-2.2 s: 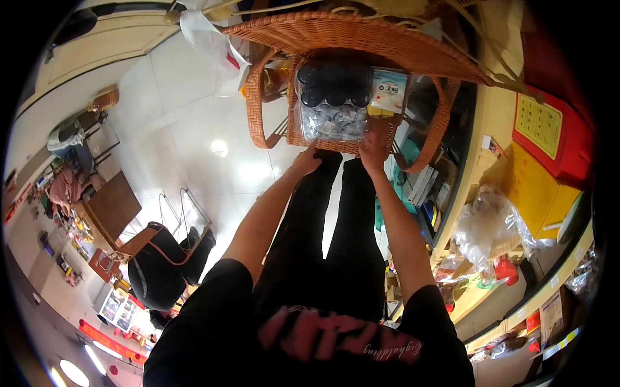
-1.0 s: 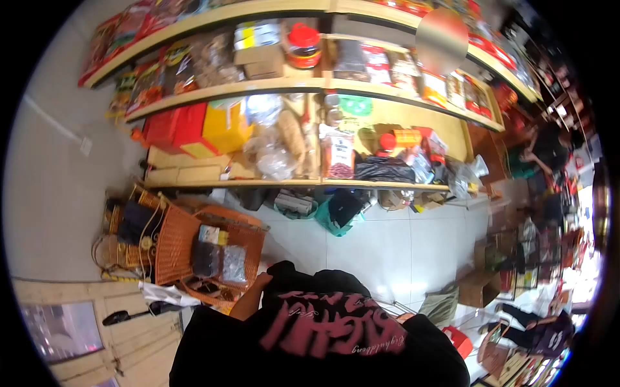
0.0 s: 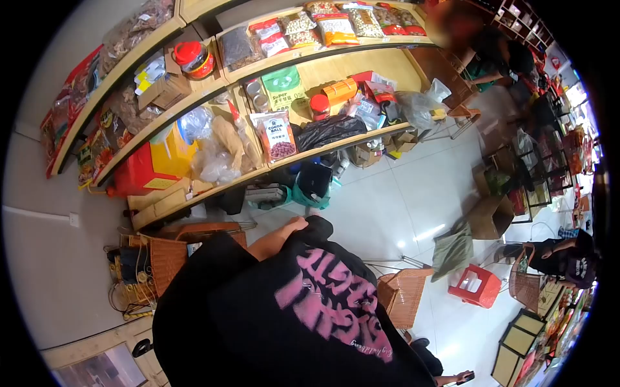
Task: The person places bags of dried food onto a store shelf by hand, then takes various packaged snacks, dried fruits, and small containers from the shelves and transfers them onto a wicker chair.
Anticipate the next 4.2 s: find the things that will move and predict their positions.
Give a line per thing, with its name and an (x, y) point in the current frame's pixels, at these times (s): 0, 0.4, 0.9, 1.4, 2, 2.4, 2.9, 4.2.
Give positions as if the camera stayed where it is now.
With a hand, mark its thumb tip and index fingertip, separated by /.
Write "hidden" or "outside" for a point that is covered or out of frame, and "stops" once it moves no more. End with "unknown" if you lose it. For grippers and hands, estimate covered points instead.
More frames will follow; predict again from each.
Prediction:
white and orange Cocoa Ball bag: (275, 135) (275, 135) (275, 135) (275, 135) (267, 141) (270, 129) (295, 135) (258, 300)
left hand: (307, 221)/(303, 222) (294, 202)/(292, 203) (277, 208)/(276, 212) (255, 150)/(257, 153) (259, 137)/(249, 139) (265, 133)/(259, 134) (281, 146)/(266, 140) (258, 310)/(259, 306)
right hand: (361, 268)/(361, 269) (357, 231)/(358, 232) (338, 183)/(340, 184) (286, 144)/(287, 147) (271, 138)/(273, 139) (274, 138)/(275, 135) (289, 139)/(289, 135) (248, 297)/(238, 294)

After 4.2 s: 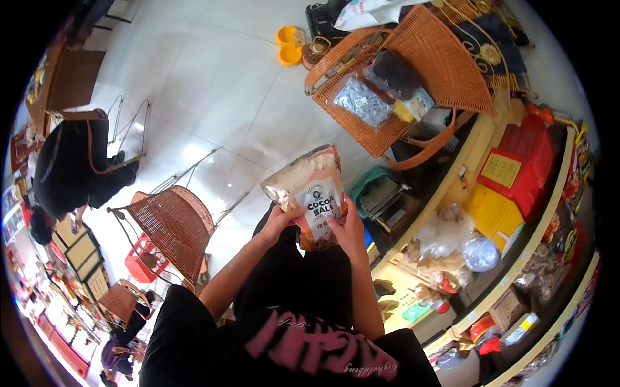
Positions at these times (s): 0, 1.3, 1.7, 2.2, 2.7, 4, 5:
white and orange Cocoa Ball bag: (312, 196) (370, 105) (361, 112) (363, 109) (357, 110) (373, 120) (373, 120)
left hand: (302, 207)/(305, 202) (371, 97)/(373, 102) (361, 102)/(361, 109) (356, 96)/(357, 99) (338, 102)/(337, 105) (331, 116)/(325, 119) (341, 301)/(339, 294)
right hand: (331, 216)/(348, 196) (402, 114)/(403, 113) (392, 119)/(394, 119) (391, 114)/(394, 115) (376, 116)/(388, 113) (403, 142)/(405, 150) (236, 323)/(237, 316)

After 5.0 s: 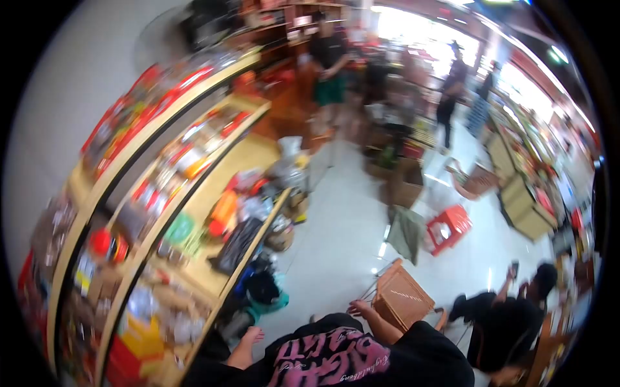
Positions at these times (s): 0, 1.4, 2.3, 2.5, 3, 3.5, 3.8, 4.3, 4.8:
left hand: (262, 326)/(265, 330) (276, 244)/(277, 247) (272, 228)/(275, 232) (273, 232)/(276, 237) (246, 177)/(247, 182) (225, 116)/(221, 113) (226, 114)/(221, 111) unknown
right hand: (349, 301)/(348, 303) (361, 248)/(361, 251) (341, 195)/(340, 197) (334, 193)/(334, 194) (319, 156)/(318, 160) (262, 101)/(262, 100) (249, 99)/(251, 96) stops

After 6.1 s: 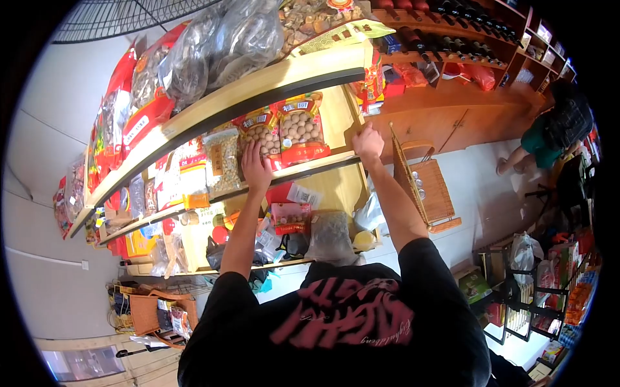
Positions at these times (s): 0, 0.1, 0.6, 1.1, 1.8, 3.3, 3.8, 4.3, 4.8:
red and gold bag of dried longans: (301, 130) (301, 130) (301, 130) (301, 130) (300, 126) (302, 126) (304, 125) (311, 143) (306, 155)
left hand: (265, 153)/(259, 139) (269, 149)/(263, 136) (308, 131)/(283, 119) (303, 131)/(283, 122) (296, 141)/(283, 128) (301, 148)/(288, 142) (302, 146)/(288, 139) (294, 148)/(286, 143) (280, 186)/(281, 184)
right hand: (358, 130)/(369, 127) (358, 129)/(370, 126) (357, 128)/(368, 125) (356, 128)/(368, 125) (319, 153)/(331, 138) (323, 165)/(329, 152) (328, 163)/(332, 152) (345, 150)/(338, 148) (318, 176)/(322, 146)

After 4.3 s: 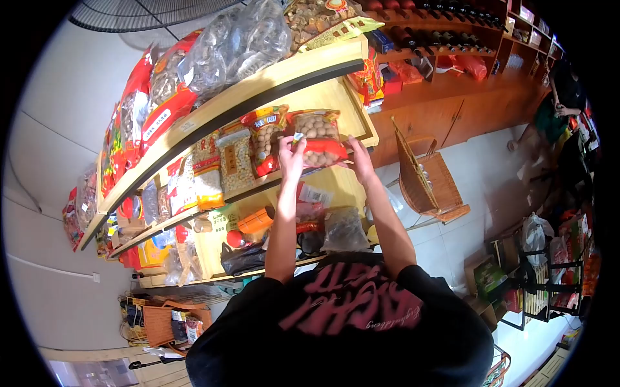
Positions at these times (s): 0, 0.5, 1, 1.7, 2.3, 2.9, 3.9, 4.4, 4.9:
red and gold bag of dried longans: (318, 138) (314, 147) (288, 188) (251, 280) (213, 374) outside (146, 359) (160, 358) (164, 349)
left hand: (304, 138)/(297, 135) (296, 168)/(296, 167) (277, 203)/(276, 188) (250, 292)/(250, 279) (220, 379)/(223, 369) outside (149, 359)/(152, 358) (166, 357)/(167, 354) (171, 349)/(175, 346)
right hand: (350, 135)/(344, 136) (330, 154)/(330, 130) (311, 173)/(301, 162) (255, 264)/(253, 253) (210, 371)/(209, 365) outside (148, 343)/(153, 339) (158, 351)/(164, 350) (165, 341)/(166, 338)

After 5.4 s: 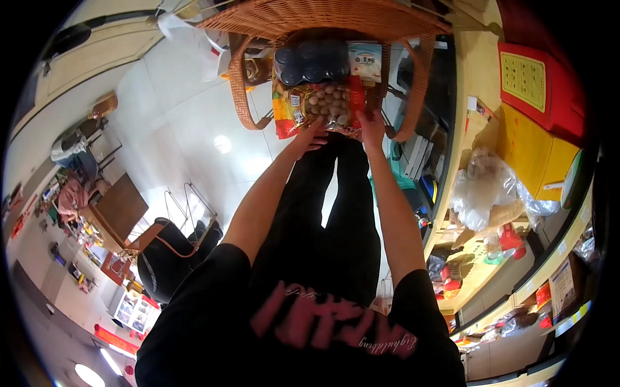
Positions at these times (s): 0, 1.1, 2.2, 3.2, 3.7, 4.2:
red and gold bag of dried longans: (320, 106) (341, 101) stops
left hand: (320, 116)/(327, 126) (364, 231)/(359, 229) (393, 299)/(393, 293) (412, 320)/(410, 317) (422, 335)/(421, 330) (440, 377)/(446, 374)
right hand: (357, 109)/(365, 105) (398, 295)/(397, 289) (337, 317)/(335, 312) (391, 335)/(392, 331) (421, 358)/(422, 354) (447, 369)/(448, 365)

